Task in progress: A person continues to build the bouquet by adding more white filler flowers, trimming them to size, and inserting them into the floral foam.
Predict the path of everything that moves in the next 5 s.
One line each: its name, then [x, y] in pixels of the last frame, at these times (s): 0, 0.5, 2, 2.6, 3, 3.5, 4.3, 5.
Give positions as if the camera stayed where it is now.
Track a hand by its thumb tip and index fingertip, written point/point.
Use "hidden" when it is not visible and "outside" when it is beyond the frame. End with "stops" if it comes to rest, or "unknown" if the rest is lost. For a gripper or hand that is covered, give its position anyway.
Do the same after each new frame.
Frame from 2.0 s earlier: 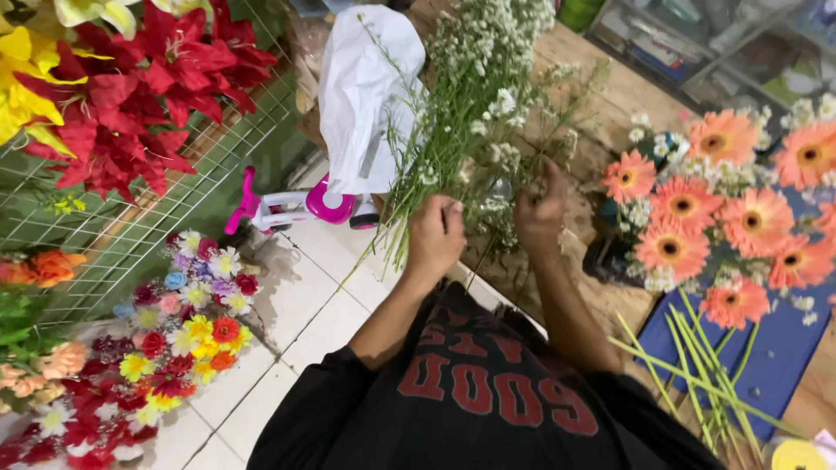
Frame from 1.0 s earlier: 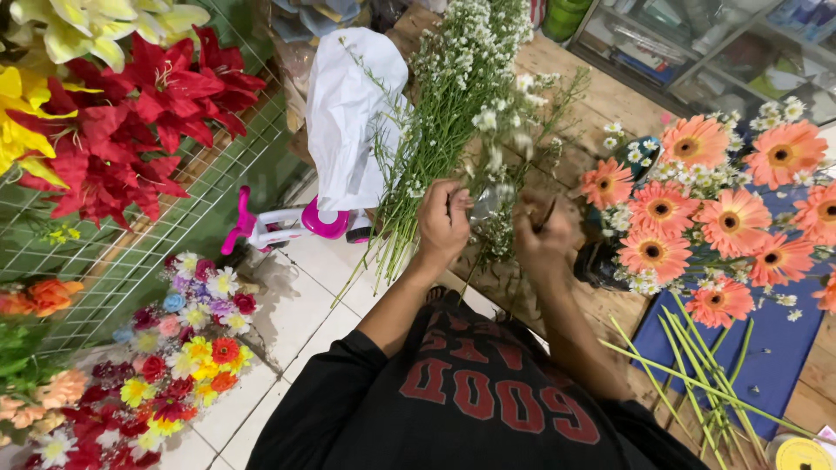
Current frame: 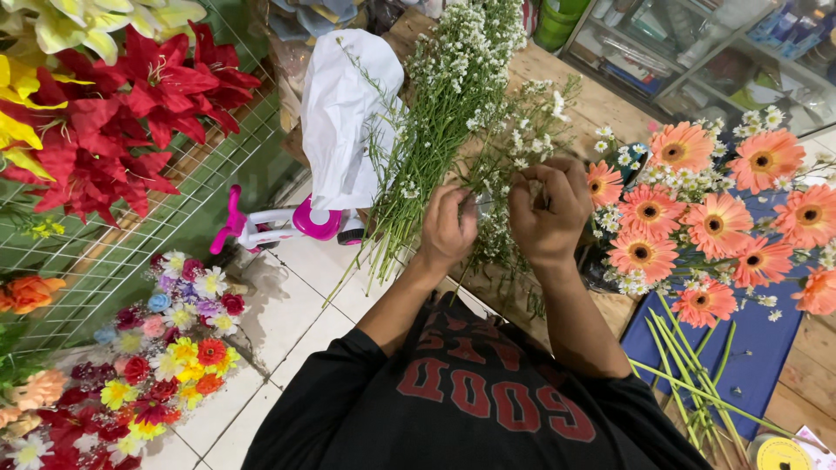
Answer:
short white filler flower sprig: [522, 144] [511, 140] [453, 128] [495, 122] [500, 123] [506, 122] [435, 124] [399, 158]
thin dark knife: [542, 200] [600, 195] [541, 243] [544, 241] [549, 212] [537, 206] hidden hidden
left hand: [473, 199]/[471, 195] [460, 201]/[458, 200] [451, 194]/[452, 197] [497, 176]/[497, 173] [494, 175]/[495, 173] [488, 177]/[488, 175] [453, 164]/[449, 160] [431, 186]/[429, 192]
right hand: [530, 170]/[526, 173] [574, 170]/[574, 184] [514, 218]/[511, 213] [522, 209]/[520, 229] [524, 181]/[534, 166] [525, 177]/[523, 181] [503, 190]/[506, 176] [500, 214]/[488, 212]

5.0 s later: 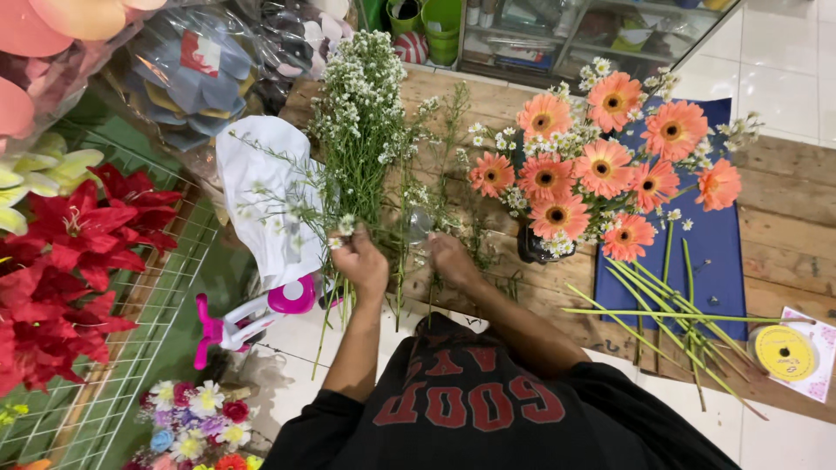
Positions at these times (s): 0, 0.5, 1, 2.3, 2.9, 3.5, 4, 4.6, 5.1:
short white filler flower sprig: [320, 219] [343, 186] [336, 173] [491, 148] [489, 135] [509, 140] hidden hidden hidden
large bunch of white filler flowers: [355, 146] [355, 146] [355, 146] [355, 146] [355, 146] [355, 146] [355, 146] [366, 150] [371, 154]
left hand: [360, 232]/[360, 238] [388, 208]/[384, 212] [389, 200]/[390, 203] [473, 162]/[470, 171] [476, 221]/[498, 171] [529, 212]/[524, 196] [411, 206]/[408, 204] [368, 243]/[347, 228] [369, 252]/[348, 242]
right hand: [434, 232]/[426, 233] [409, 238]/[414, 214] [464, 254]/[474, 251] [563, 306]/[562, 299] [570, 274]/[577, 261] [570, 275]/[576, 260] [540, 317]/[532, 299] [398, 181]/[398, 187] [449, 154]/[470, 151]

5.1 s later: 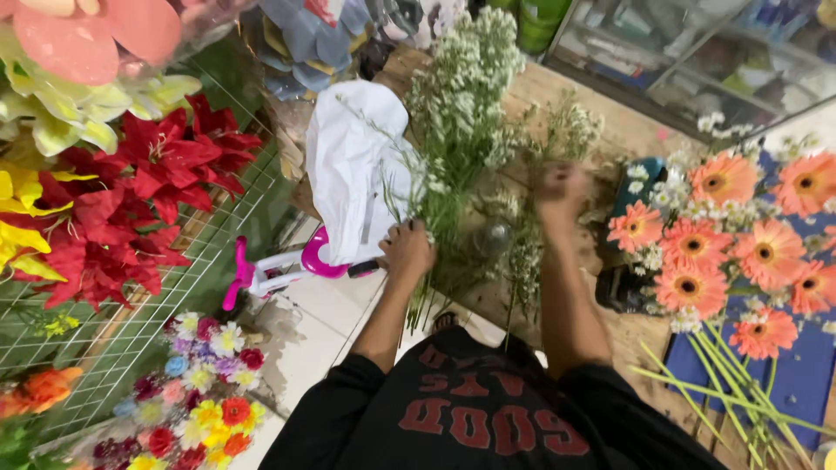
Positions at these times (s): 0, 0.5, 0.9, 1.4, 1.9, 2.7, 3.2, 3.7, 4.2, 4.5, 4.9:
large bunch of white filler flowers: [455, 137] [465, 132] [465, 133] [468, 132] [476, 131] [469, 134] stops
long branching white filler flower stem: hidden [521, 93] [579, 49] [583, 21] [546, 61] [581, 42] [561, 98] [524, 120] [542, 73] [546, 121] [579, 85]
thin dark knife: hidden [524, 166] [544, 156] [541, 153] [523, 175] [500, 199] [554, 178] [492, 208] [515, 181] hidden hidden
left hand: [439, 245]/[418, 229] [460, 267]/[451, 237] [456, 216]/[439, 212] [472, 180]/[472, 172] [473, 168]/[475, 155] [460, 184]/[453, 185] [460, 194]/[445, 188] [469, 190]/[453, 179] [481, 195]/[465, 199] [446, 187]/[443, 197] [454, 209]/[447, 217]
right hand: [551, 164]/[574, 166] [506, 151]/[504, 145] [531, 136]/[529, 143] [517, 133]/[528, 142] [512, 164]/[514, 159] [489, 155]/[496, 179] [548, 161]/[552, 156] [485, 211]/[492, 199] [497, 178]/[498, 161] [543, 164]/[544, 153] [466, 183]/[476, 193]

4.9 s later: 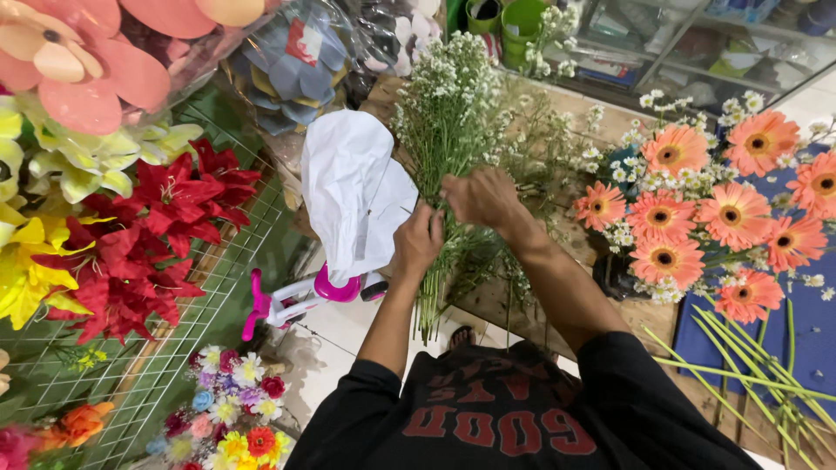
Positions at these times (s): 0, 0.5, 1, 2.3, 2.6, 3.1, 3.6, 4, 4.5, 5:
large bunch of white filler flowers: [445, 144] [443, 147] [442, 162] stops
long branching white filler flower stem: [538, 85] [537, 95] [415, 64] [434, 120] [445, 105] [599, 164] [458, 139] [451, 120] [456, 150] [463, 167]
thin dark knife: hidden hidden hidden hidden [510, 210] hidden hidden hidden [533, 202] [545, 178]
left hand: [440, 213]/[434, 222] [424, 213]/[417, 206] [474, 216]/[481, 207] [487, 229]/[488, 231] [484, 231]/[478, 212] [503, 222]/[500, 218] [470, 203]/[481, 210] [441, 202]/[451, 199] [460, 233]/[470, 229] [461, 245]/[476, 243]
right hand: [447, 187]/[459, 196] [456, 156]/[470, 159] [473, 244]/[474, 242] [469, 227]/[487, 186] [490, 207]/[505, 221] [525, 237]/[527, 247] [507, 249]/[492, 241] [535, 246]/[537, 243] [510, 206]/[513, 167] [511, 159]/[507, 178]

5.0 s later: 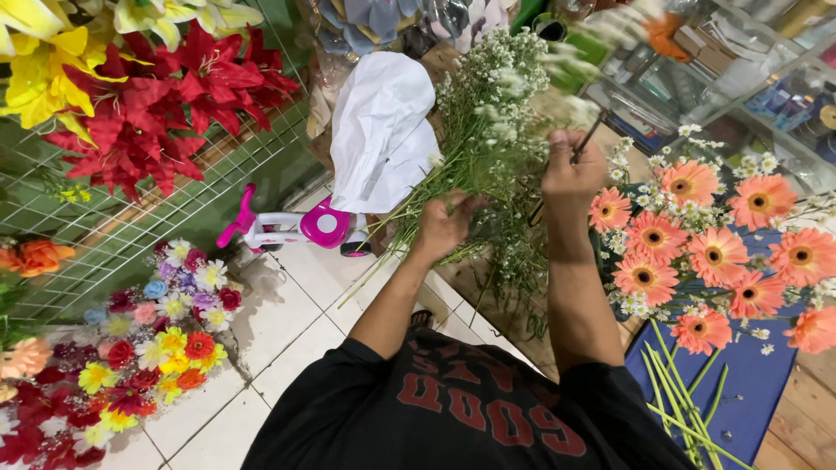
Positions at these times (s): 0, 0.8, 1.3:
long branching white filler flower stem: [503, 124] [483, 119] [484, 119]
thin dark knife: [572, 157] [527, 180] [511, 184]
left hand: [473, 198]/[486, 202] [453, 205]/[464, 210] [469, 204]/[482, 214]
right hand: [549, 130]/[539, 146] [516, 160]/[519, 136] [492, 174]/[484, 149]

